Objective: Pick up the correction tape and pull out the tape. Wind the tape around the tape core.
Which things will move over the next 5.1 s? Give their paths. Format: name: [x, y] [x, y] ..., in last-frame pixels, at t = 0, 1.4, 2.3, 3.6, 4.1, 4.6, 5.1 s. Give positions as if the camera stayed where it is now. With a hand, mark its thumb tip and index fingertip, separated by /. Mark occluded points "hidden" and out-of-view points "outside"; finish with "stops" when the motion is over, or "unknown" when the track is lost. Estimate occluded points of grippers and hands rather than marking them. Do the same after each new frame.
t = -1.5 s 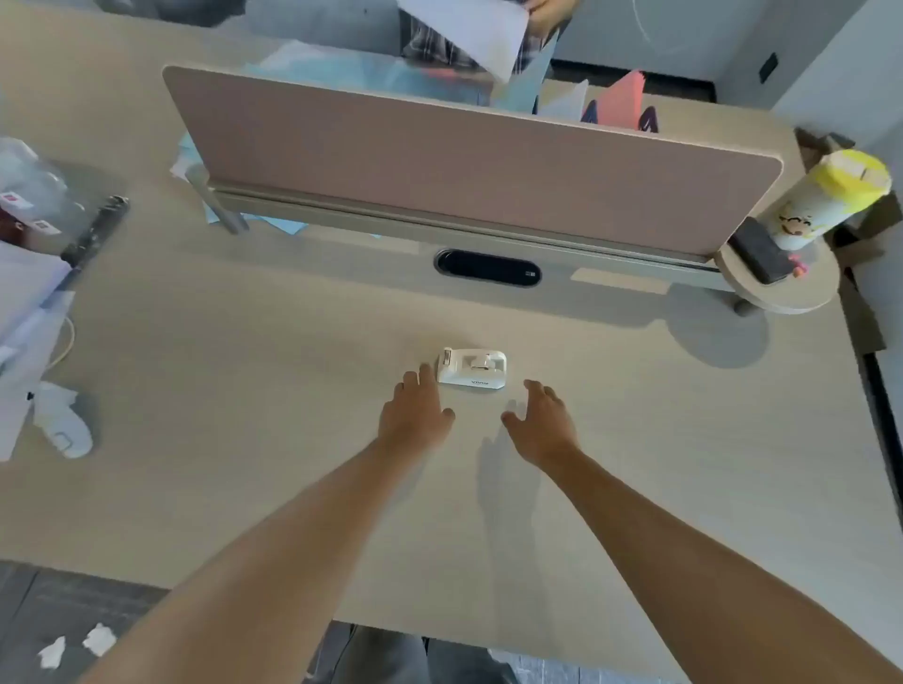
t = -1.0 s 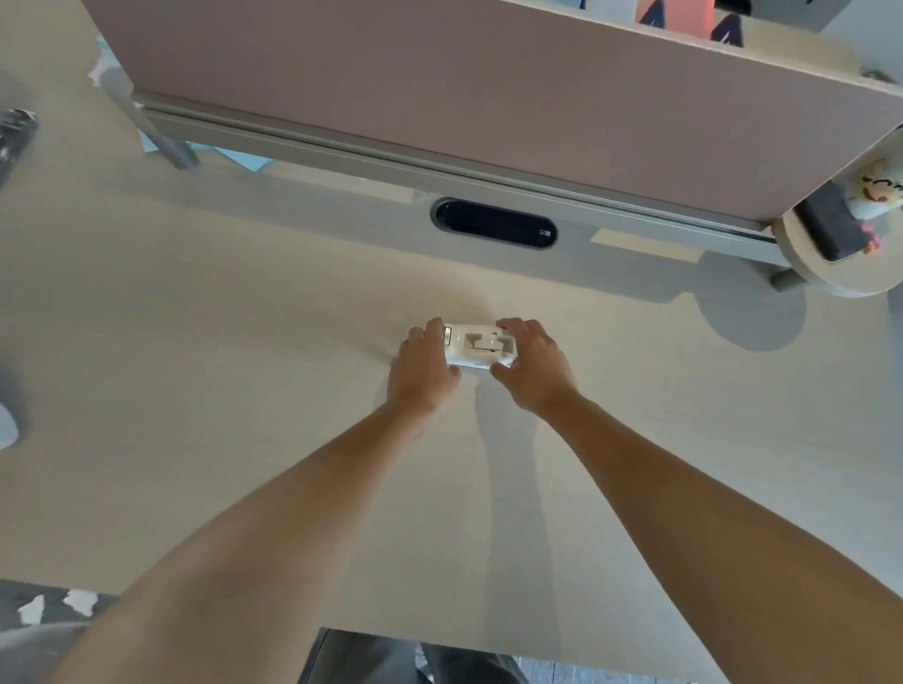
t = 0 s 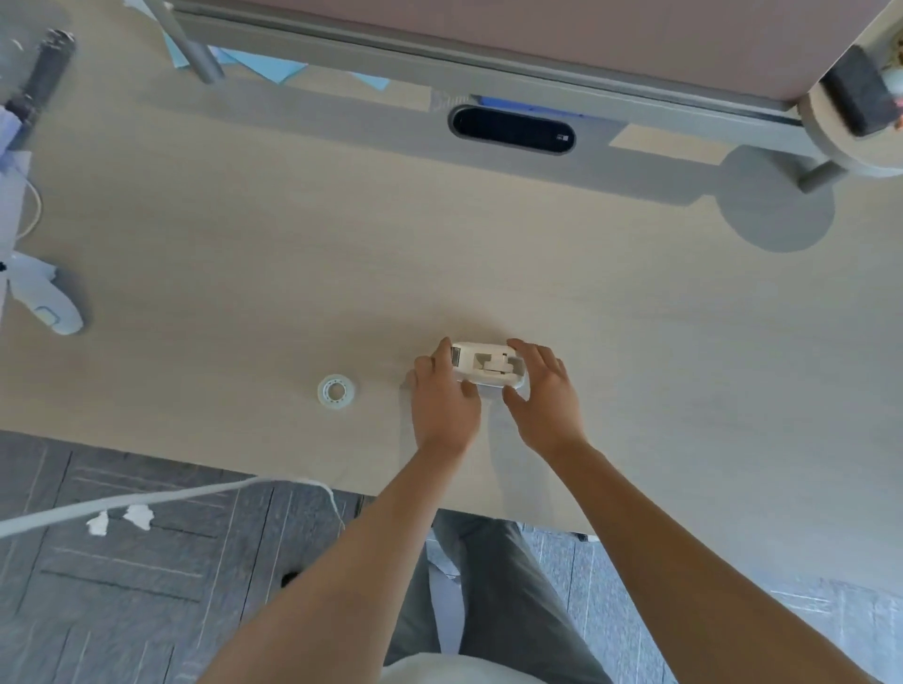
white tape dispenser: [487, 364] [463, 429] stops
empty white tape ring: hidden [508, 368] [465, 415] [405, 434] [416, 426] [416, 413] [415, 424]
small white square tape core: [495, 362] hidden [456, 445] [392, 465] [406, 453] [409, 440] [443, 428]
left hand: [462, 383]/[447, 340] [487, 428]/[472, 380] [435, 449]/[438, 435] [383, 463]/[390, 458] [394, 454]/[398, 450] [402, 439]/[400, 439] [404, 441]/[399, 434]
right hand: [510, 391]/[512, 344] [493, 393]/[485, 377] [471, 442]/[465, 436] [401, 475]/[395, 458] [425, 453]/[423, 447] [414, 445]/[417, 431] [441, 426]/[442, 419]

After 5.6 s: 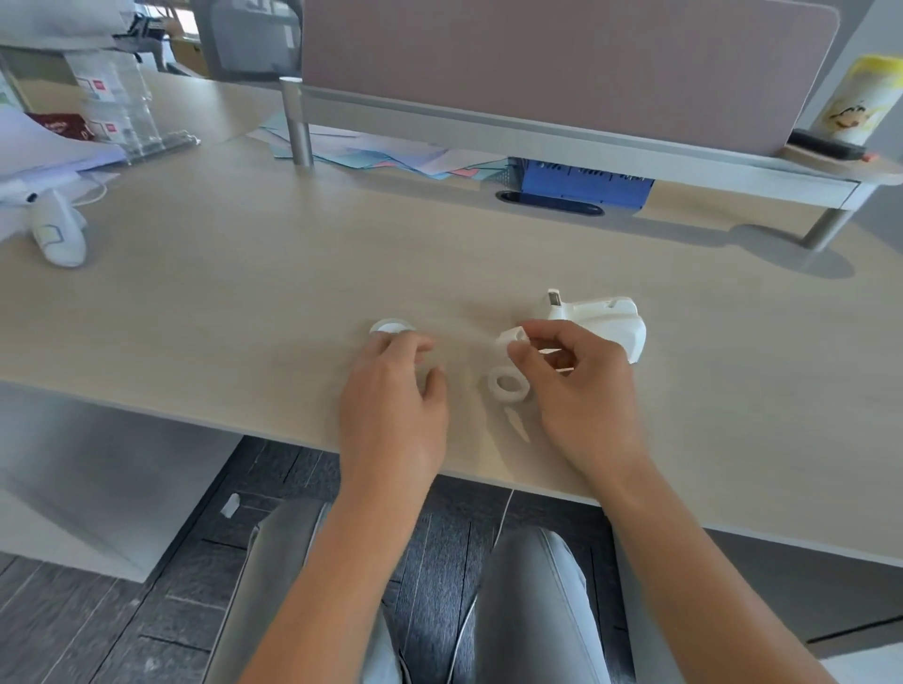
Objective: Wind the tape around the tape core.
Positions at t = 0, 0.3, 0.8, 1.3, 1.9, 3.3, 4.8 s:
roll of clear tape: [392, 330] [395, 339] [470, 302] [511, 318] [514, 325] [523, 330] [520, 336]
small white square tape core: [514, 340] [491, 344] [516, 320] [530, 324] [529, 329] [538, 335] [537, 345]
left hand: [432, 367]/[430, 342] [384, 360]/[394, 326] [453, 314]/[467, 300] [492, 326]/[512, 318] [499, 340]/[517, 326] [517, 349]/[531, 334] [517, 354]/[533, 352]
right hand: [523, 338]/[517, 331] [496, 348]/[486, 337] [524, 337]/[526, 311] [540, 347]/[534, 310] [539, 340]/[540, 319] [561, 343]/[558, 322] [556, 348]/[547, 328]

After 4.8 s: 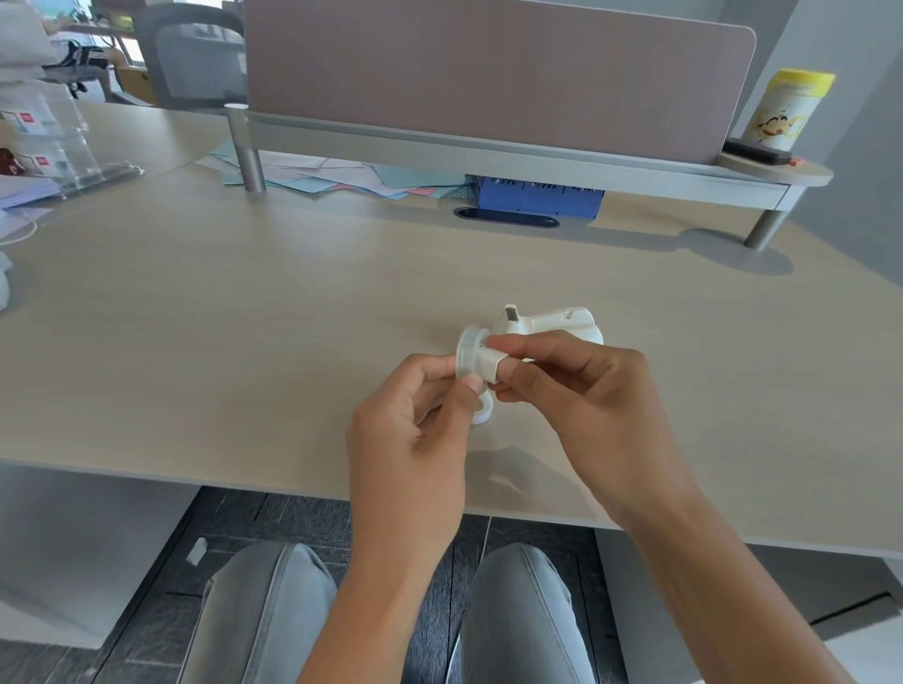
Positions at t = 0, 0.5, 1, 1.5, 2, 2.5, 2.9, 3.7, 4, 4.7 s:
roll of clear tape: [473, 357] [475, 371] [497, 363] [499, 365] [497, 370] [502, 374] [506, 376] [545, 357] [570, 365] [613, 339]
small white square tape core: [491, 364] [488, 374] [499, 368] [501, 368] [499, 372] [503, 374] [506, 376] [543, 360] [570, 366] [611, 342]
left hand: [471, 375]/[486, 372] [467, 380]/[483, 376] [492, 373]/[494, 361] [488, 377]/[491, 364] [485, 378]/[488, 366] [490, 378]/[494, 365] [492, 380]/[498, 371] [500, 382]/[504, 362] [543, 367]/[544, 355] [592, 345]/[600, 336]
right hand: [509, 366]/[499, 346] [507, 375]/[491, 358] [521, 376]/[506, 362] [522, 377]/[509, 357] [518, 379]/[509, 360] [518, 378]/[513, 361] [522, 384]/[516, 365] [555, 363]/[538, 348] [584, 369]/[576, 355] [634, 341]/[613, 331]

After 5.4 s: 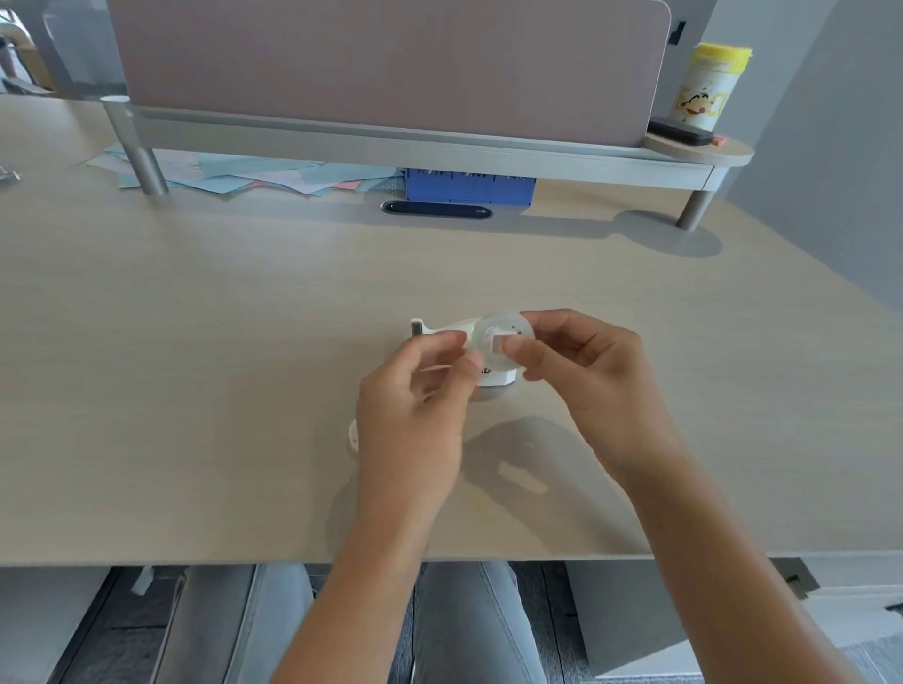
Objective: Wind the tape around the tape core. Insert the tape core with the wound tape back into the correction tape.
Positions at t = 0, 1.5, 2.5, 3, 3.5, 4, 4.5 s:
roll of clear tape: [501, 343] [479, 325] [467, 329] [470, 328] [482, 328] [506, 335] hidden
left hand: [469, 357]/[470, 341] [499, 397]/[464, 334] [508, 401]/[461, 323] [481, 375]/[462, 330] [485, 316]/[476, 306] [474, 313]/[487, 316] [465, 306]/[475, 313]
right hand: [512, 343]/[511, 334] [484, 339]/[492, 328] [499, 331]/[484, 326] [492, 335]/[486, 319] [497, 334]/[503, 314] [517, 351]/[509, 321] [506, 343]/[503, 314]

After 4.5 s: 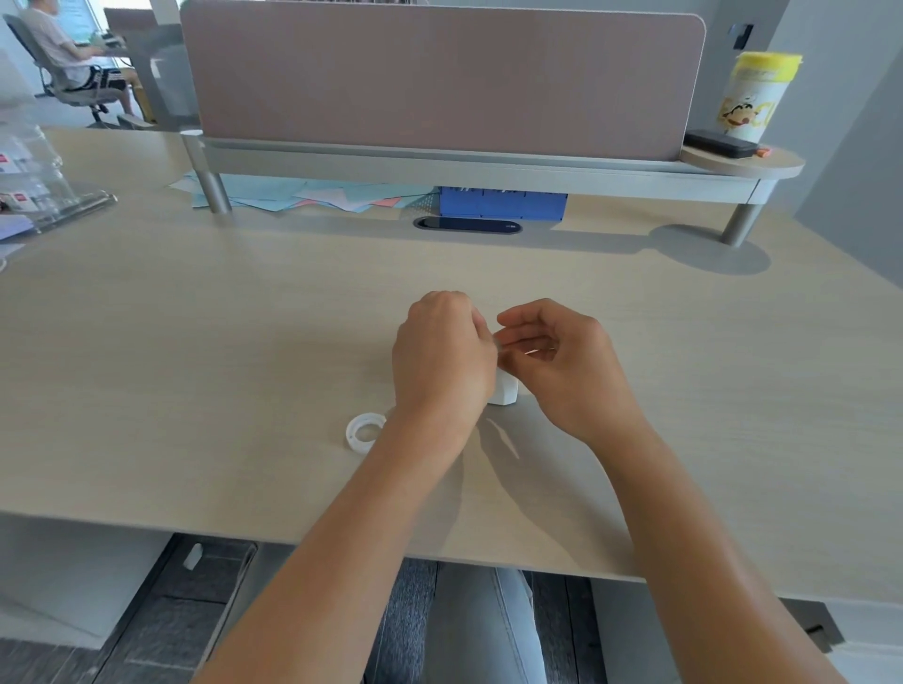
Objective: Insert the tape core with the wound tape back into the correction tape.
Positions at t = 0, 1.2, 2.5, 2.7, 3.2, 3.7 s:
left hand: [465, 318]/[476, 325] [383, 316]/[399, 293] [374, 320]/[366, 303] [369, 324]/[363, 306] [361, 339]/[369, 324] [389, 362]/[415, 335]
right hand: [506, 355]/[503, 327] [452, 337]/[467, 320] [437, 310]/[445, 322] [427, 312]/[446, 320] [418, 324]/[450, 319] [476, 293]/[457, 315]

